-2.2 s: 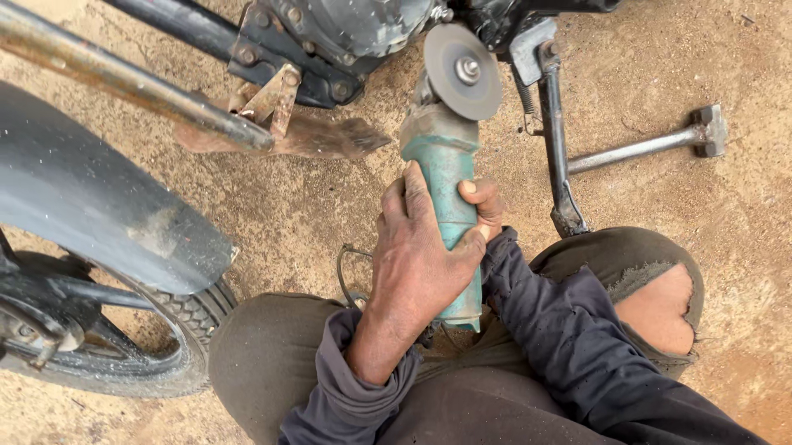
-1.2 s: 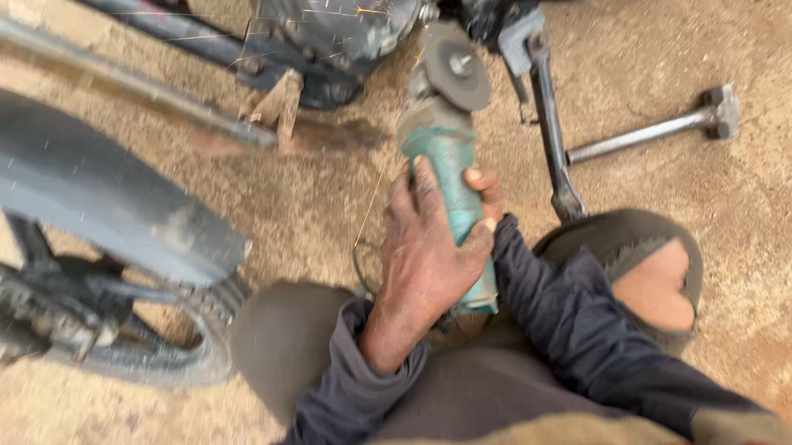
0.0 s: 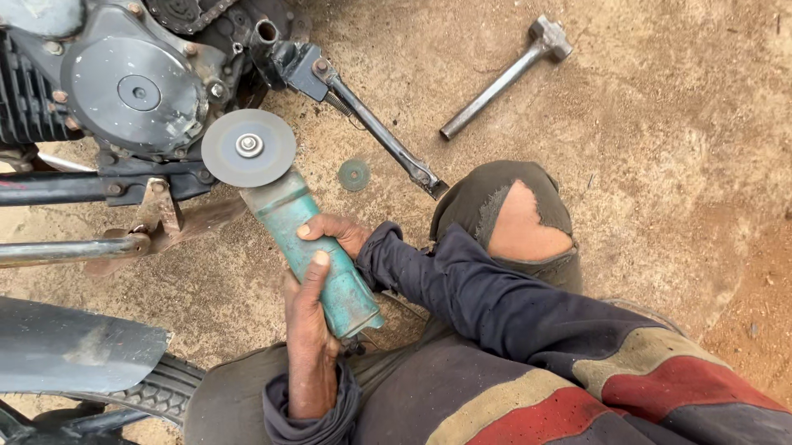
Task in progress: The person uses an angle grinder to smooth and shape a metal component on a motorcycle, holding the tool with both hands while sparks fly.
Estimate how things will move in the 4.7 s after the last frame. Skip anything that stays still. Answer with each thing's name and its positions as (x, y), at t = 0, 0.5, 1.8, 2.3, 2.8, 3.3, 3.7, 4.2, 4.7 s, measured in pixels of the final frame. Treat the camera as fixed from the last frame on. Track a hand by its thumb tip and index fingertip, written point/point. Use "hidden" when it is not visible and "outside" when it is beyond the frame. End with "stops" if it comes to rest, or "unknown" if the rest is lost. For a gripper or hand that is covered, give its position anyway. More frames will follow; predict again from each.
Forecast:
teal angle grinder: (296, 224) (304, 220) (299, 207) (308, 224) (310, 206) (302, 194) (299, 189) stops
left hand: (319, 257)/(315, 250) (350, 261)/(309, 265) (349, 251)/(293, 243) (352, 279)/(303, 266) (348, 265)/(317, 242) (352, 236)/(307, 234) (350, 232)/(306, 227) (351, 231)/(292, 225) (351, 231)/(295, 224)
right hand: (305, 229)/(281, 236) (298, 236)/(293, 228) (302, 211)/(283, 224) (305, 237)/(288, 227) (307, 221)/(297, 217) (296, 210)/(295, 193) (296, 208)/(297, 185) stops

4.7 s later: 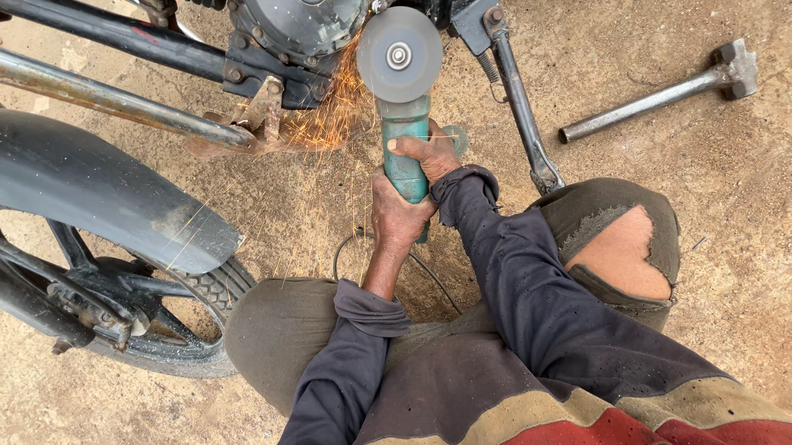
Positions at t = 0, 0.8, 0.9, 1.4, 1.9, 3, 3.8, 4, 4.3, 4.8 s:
left hand: (442, 189)/(388, 164) (442, 188)/(391, 170) (440, 189)/(395, 174) (441, 189)/(393, 172) (444, 190)/(394, 171) (444, 208)/(399, 181) (428, 212)/(396, 168) (427, 213)/(402, 168) (420, 213)/(401, 163) (421, 212)/(393, 167)
right hand: (396, 146)/(404, 122) (397, 146)/(400, 123) (395, 146)/(403, 124) (396, 147)/(405, 122) (398, 147)/(407, 122) (396, 156)/(414, 136) (392, 143)/(415, 125) stops

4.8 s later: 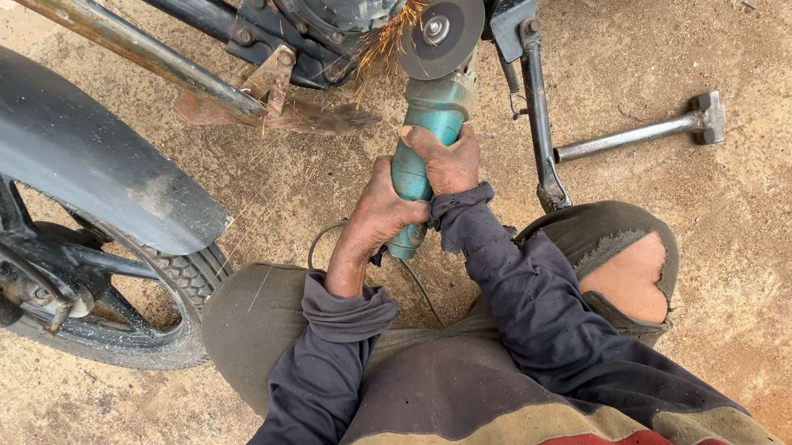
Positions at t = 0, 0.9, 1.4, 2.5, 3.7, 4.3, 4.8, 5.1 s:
left hand: (432, 212)/(403, 162) (427, 211)/(401, 163) (424, 212)/(399, 168) (430, 210)/(411, 159) (426, 208)/(412, 153) (425, 206)/(415, 153) (419, 202)/(419, 154) (423, 208)/(409, 156)

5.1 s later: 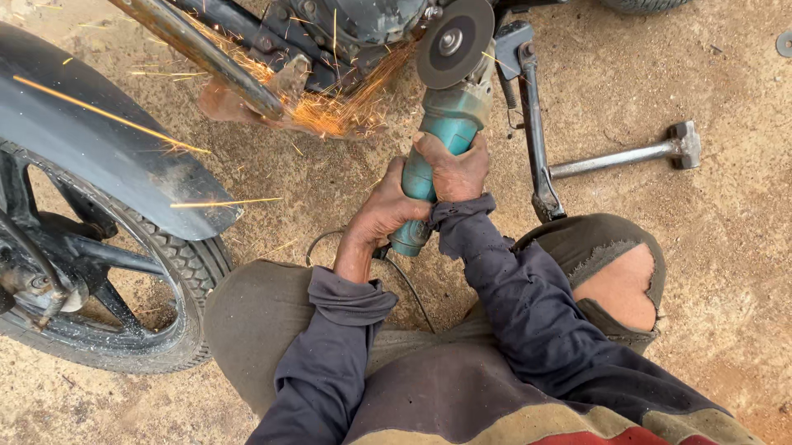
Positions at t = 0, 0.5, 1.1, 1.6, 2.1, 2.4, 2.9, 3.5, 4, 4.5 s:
teal angle grinder: (447, 129) (448, 128) (446, 130) (446, 133) (441, 137) (458, 162) (460, 166) (498, 139) (500, 128) (502, 124)
left hand: (430, 212)/(418, 163) (427, 207)/(422, 159) (425, 212)/(406, 167) (426, 218)/(405, 171) (425, 221)/(400, 176) (445, 242)/(422, 198) (460, 251)/(438, 188) (494, 218)/(464, 159) (507, 207)/(469, 143) (507, 202)/(474, 132)
right hand: (421, 140)/(445, 127) (420, 135)/(437, 129) (423, 135)/(435, 131) (426, 139)/(440, 132) (423, 140)/(435, 136) (439, 173)/(455, 160) (448, 183)/(449, 163) (478, 160)/(489, 132) (479, 148)/(493, 116) (480, 144)/(499, 113)

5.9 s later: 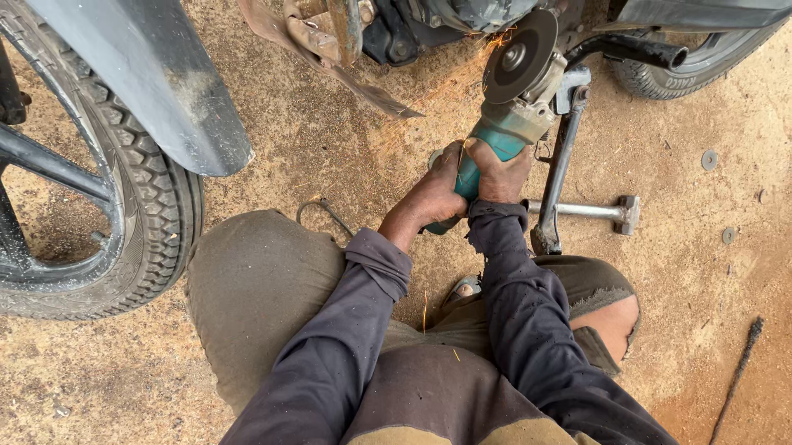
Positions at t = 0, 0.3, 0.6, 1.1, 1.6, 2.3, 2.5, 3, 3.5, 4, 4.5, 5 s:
left hand: (459, 209)/(457, 136) (461, 208)/(455, 142) (464, 211)/(465, 149) (464, 209)/(461, 144) (458, 213)/(453, 137) (453, 217)/(445, 139) (448, 216)/(445, 145) (448, 222)/(450, 148) (455, 220)/(449, 140) (452, 221)/(446, 139) stops
right hand: (475, 142)/(494, 129) (473, 142)/(496, 126) (476, 154)/(500, 136) (478, 148)/(497, 132) (479, 144)/(496, 128) (478, 138)/(489, 132) (481, 139)/(500, 130) stops

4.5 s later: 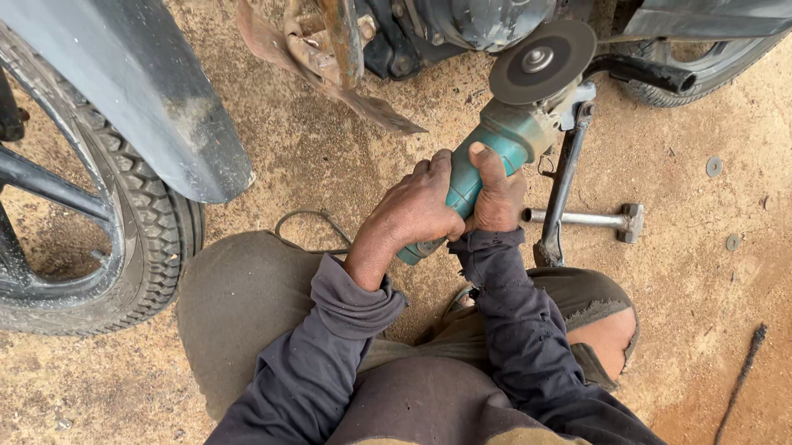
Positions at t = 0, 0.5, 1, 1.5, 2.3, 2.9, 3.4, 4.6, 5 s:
teal angle grinder: (496, 147) (498, 147) (500, 144) (493, 143) (494, 142) (502, 143) (497, 150) (513, 107) (498, 111)
left hand: (445, 239)/(438, 152) (446, 238)/(440, 146) (442, 235)/(436, 146) (438, 228)/(436, 152) (449, 211)/(445, 135) (450, 231)/(441, 147) (455, 236)/(452, 175) (475, 172)/(468, 127) (471, 179)/(450, 121)
right hand: (482, 151)/(482, 142) (483, 148)/(484, 143) (486, 138)/(482, 141) (490, 137)/(484, 137) (512, 120)/(490, 117) (494, 135)/(484, 135) (478, 149)/(489, 140) (511, 95)/(495, 104) (502, 96)/(489, 106)

